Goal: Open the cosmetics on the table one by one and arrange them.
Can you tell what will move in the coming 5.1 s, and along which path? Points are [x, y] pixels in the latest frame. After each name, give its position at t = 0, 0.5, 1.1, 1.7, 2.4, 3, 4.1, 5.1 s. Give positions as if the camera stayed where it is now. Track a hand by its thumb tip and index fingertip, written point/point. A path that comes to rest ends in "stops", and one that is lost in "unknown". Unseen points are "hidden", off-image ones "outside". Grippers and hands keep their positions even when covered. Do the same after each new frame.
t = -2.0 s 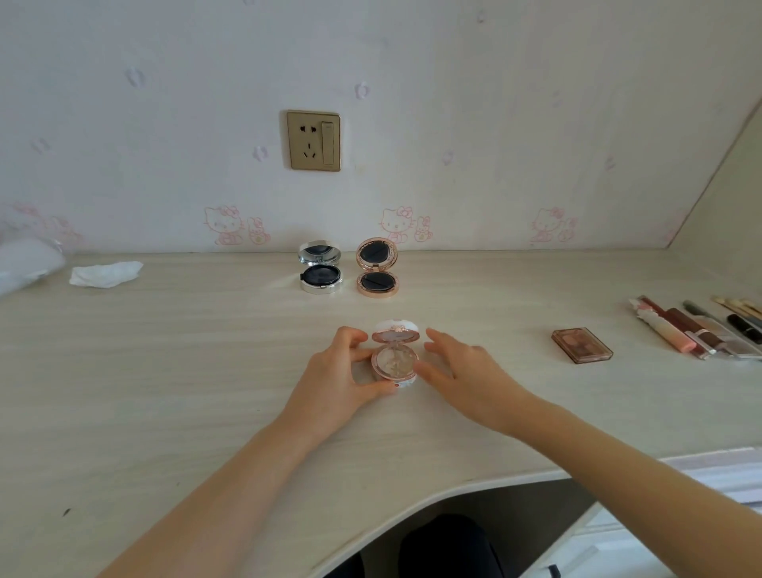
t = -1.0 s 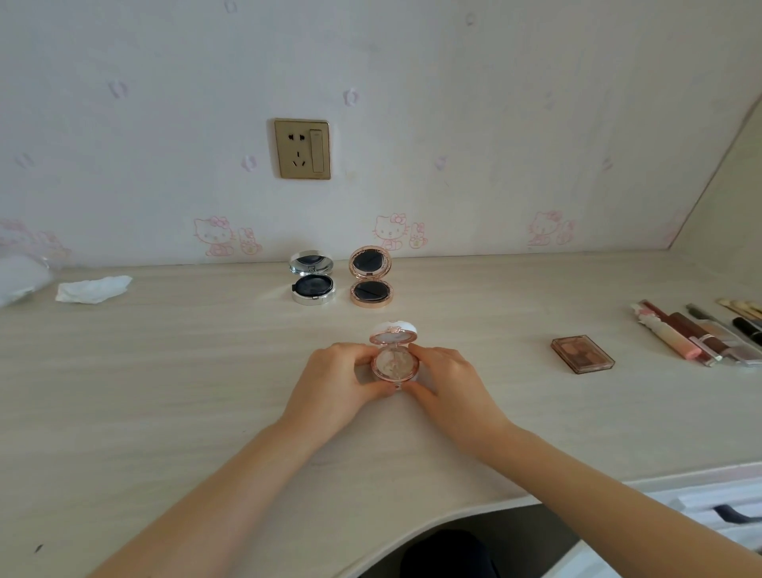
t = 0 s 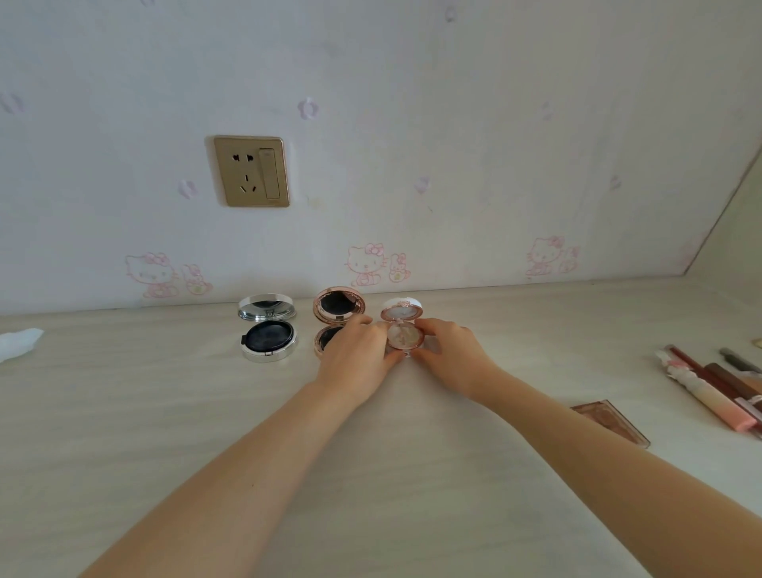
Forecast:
brown four-pan eyeshadow palette: [613, 422] [613, 422] [613, 422] [613, 422] [596, 425] [606, 419] [331, 455] [314, 461]
left hand: [406, 344]/[393, 327] [405, 343]/[388, 328] [416, 362]/[402, 341] [554, 433]/[541, 401] [597, 422]/[562, 411] [582, 428]/[577, 389] [302, 442]/[337, 442] [287, 441]/[326, 447]
right hand: [413, 344]/[409, 334] [410, 344]/[409, 333] [479, 366]/[478, 332] [645, 451]/[634, 407] [623, 432]/[623, 444] [628, 410]/[631, 400] [329, 484]/[329, 407] [305, 495]/[301, 420]

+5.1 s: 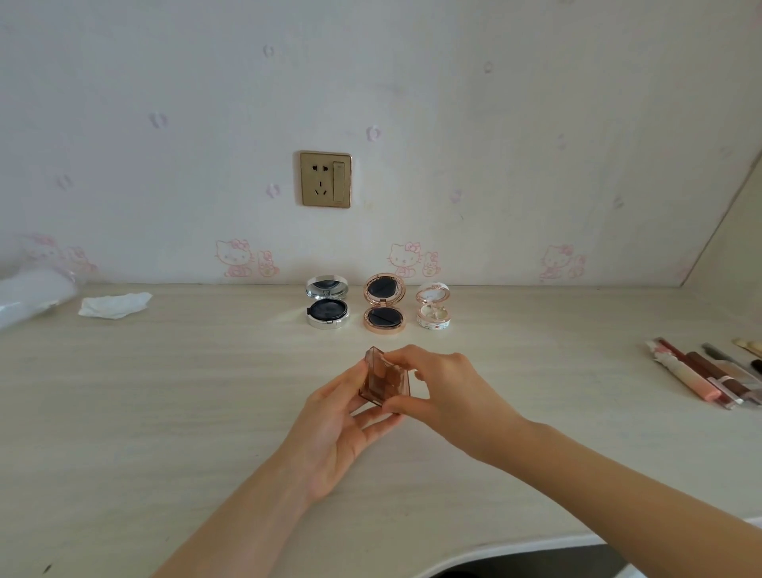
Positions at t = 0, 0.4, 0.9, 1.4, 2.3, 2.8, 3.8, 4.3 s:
brown four-pan eyeshadow palette: [386, 378] [383, 382] [393, 387] [398, 403] [395, 402] [395, 401] [338, 353] [327, 346]
left hand: [367, 364]/[394, 369] [364, 368]/[384, 369] [373, 383]/[366, 361] [388, 418]/[386, 385] [387, 420]/[385, 392] [387, 419]/[387, 391] [327, 370]/[328, 352] [313, 360]/[316, 343]
right hand: [381, 398]/[376, 351] [389, 368]/[376, 361] [401, 350]/[390, 350] [400, 367]/[389, 367] [395, 366]/[387, 352] [414, 420]/[418, 381] [355, 363]/[352, 359] [341, 354]/[347, 343]

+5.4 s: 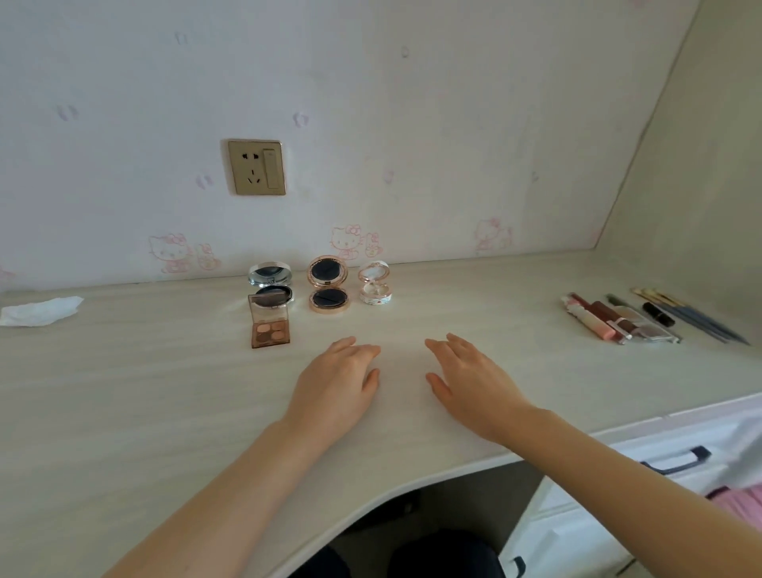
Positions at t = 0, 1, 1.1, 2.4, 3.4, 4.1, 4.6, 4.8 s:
orange eyeshadow in clear square case: [626, 312] [626, 312] [626, 312] [637, 310] [539, 297] [407, 338] [374, 345] [371, 343]
left hand: [376, 359]/[381, 331] [580, 334]/[578, 324] [584, 327]/[583, 324] [633, 307]/[627, 301] [534, 288]/[534, 283] [413, 355]/[402, 321] [378, 354]/[376, 335] [364, 336]/[373, 329]
right hand: [429, 366]/[426, 329] [628, 347]/[625, 323] [637, 341]/[633, 318] [643, 309]/[646, 324] [557, 296]/[553, 293] [425, 338]/[409, 319] [367, 363]/[371, 336] [363, 357]/[367, 330]

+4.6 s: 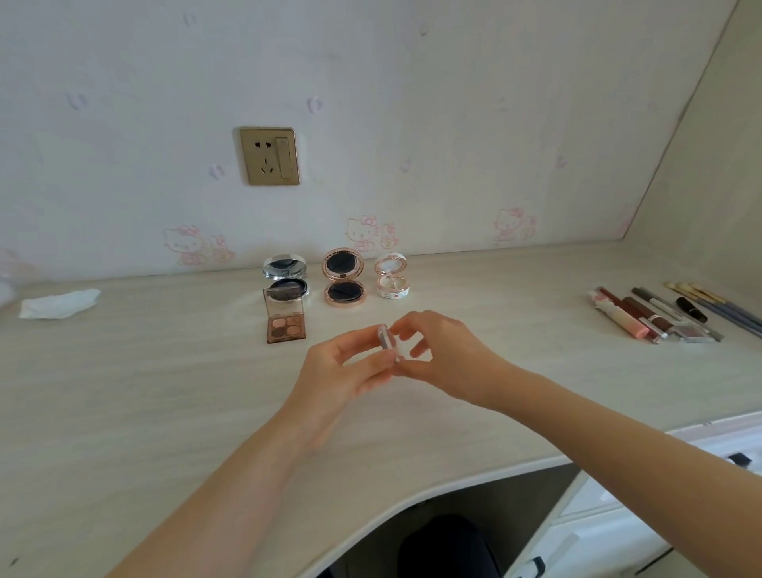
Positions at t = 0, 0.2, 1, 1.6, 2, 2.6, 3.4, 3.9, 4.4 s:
orange eyeshadow in clear square case: [391, 343] [388, 341] [373, 346] [369, 361] [370, 385] [373, 384] [372, 385] [356, 351] [349, 327]
left hand: [394, 354]/[392, 332] [380, 335]/[389, 327] [372, 349]/[376, 341] [364, 368]/[356, 347] [361, 395]/[357, 375] [360, 403]/[359, 389] [358, 400]/[355, 393] [345, 359]/[341, 359] [339, 328]/[336, 328]
right hand: [383, 362]/[387, 333] [379, 357]/[383, 328] [366, 363]/[365, 335] [384, 356]/[368, 330] [383, 368]/[368, 360] [388, 349]/[370, 350] [390, 383]/[386, 365] [370, 361]/[364, 338] [364, 328]/[356, 317]

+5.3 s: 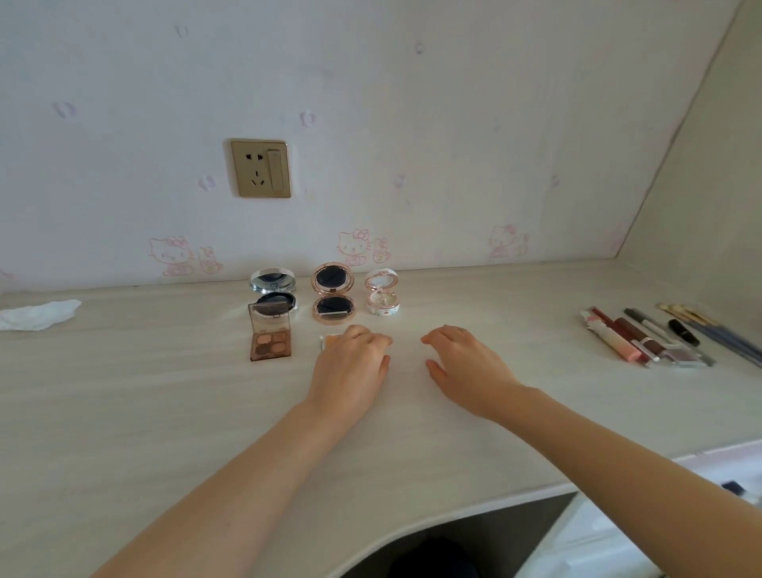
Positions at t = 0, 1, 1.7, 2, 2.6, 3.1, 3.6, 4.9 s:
pink eyeshadow in clear square case: [683, 355] [683, 355] [691, 359] [693, 357] [697, 343] [604, 348] [494, 334] [365, 374]
left hand: [387, 350]/[392, 332] [666, 339]/[659, 338] [686, 349]/[658, 347] [684, 352]/[676, 341] [681, 342]/[692, 332] [599, 337]/[594, 327] [489, 342]/[490, 320] [351, 366]/[375, 369]
right hand: [429, 354]/[422, 331] [720, 380]/[710, 355] [688, 360]/[707, 362] [689, 362]/[706, 367] [716, 344]/[715, 341] [617, 356]/[626, 336] [502, 342]/[506, 336] [365, 396]/[354, 355]

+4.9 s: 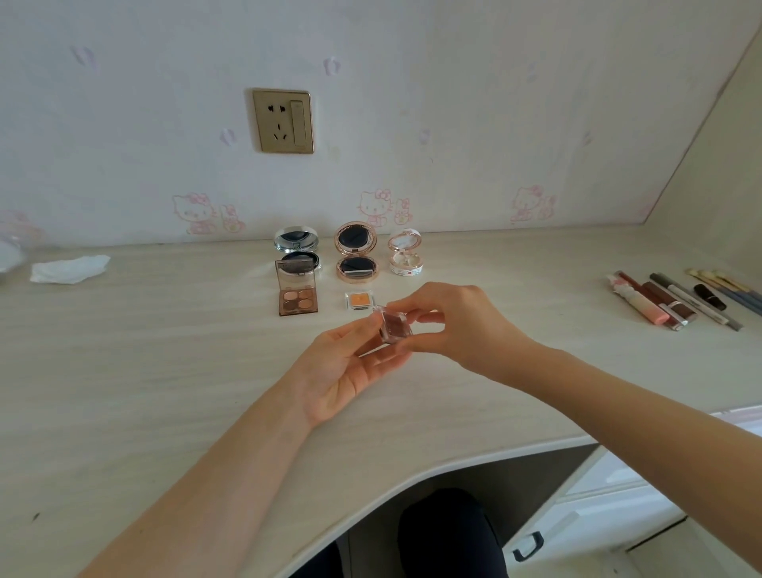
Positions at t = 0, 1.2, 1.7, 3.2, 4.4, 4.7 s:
pink eyeshadow in clear square case: [394, 325] [402, 350] [411, 355] [412, 355] [417, 294] [416, 293]
left hand: [381, 317]/[403, 321] [391, 340]/[383, 317] [399, 364]/[401, 353] [401, 364]/[404, 349] [395, 319]/[396, 316] [402, 311]/[398, 310]
right hand: [395, 346]/[384, 307] [412, 320]/[410, 327] [409, 326]/[416, 335] [425, 367]/[431, 339] [428, 301]/[430, 303] [428, 297]/[429, 295]

